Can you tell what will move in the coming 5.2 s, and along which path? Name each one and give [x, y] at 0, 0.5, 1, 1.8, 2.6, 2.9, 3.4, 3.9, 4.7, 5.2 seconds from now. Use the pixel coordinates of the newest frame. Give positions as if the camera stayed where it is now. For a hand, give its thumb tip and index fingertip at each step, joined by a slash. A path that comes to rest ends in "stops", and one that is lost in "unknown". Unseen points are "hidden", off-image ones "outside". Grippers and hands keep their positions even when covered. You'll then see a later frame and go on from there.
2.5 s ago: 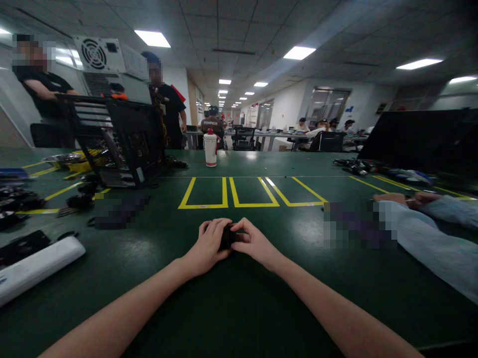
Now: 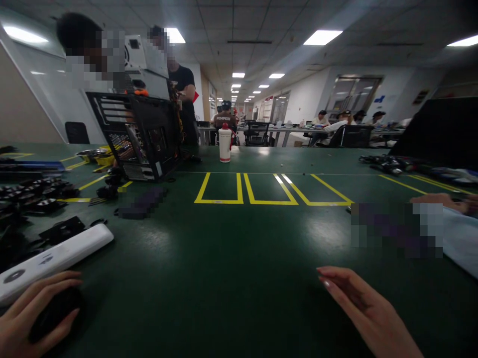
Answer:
black computer mouse: hidden [226, 223] [249, 200] [252, 217] stops
right hand: [326, 285]/[321, 273] [271, 246]/[266, 241] [253, 198]/[252, 199] [258, 214]/[256, 211] [256, 216]/[253, 209] [257, 217]/[253, 207] [257, 214]/[253, 207] [257, 214]/[254, 207] [256, 218]/[254, 209] [257, 214]/[253, 209]

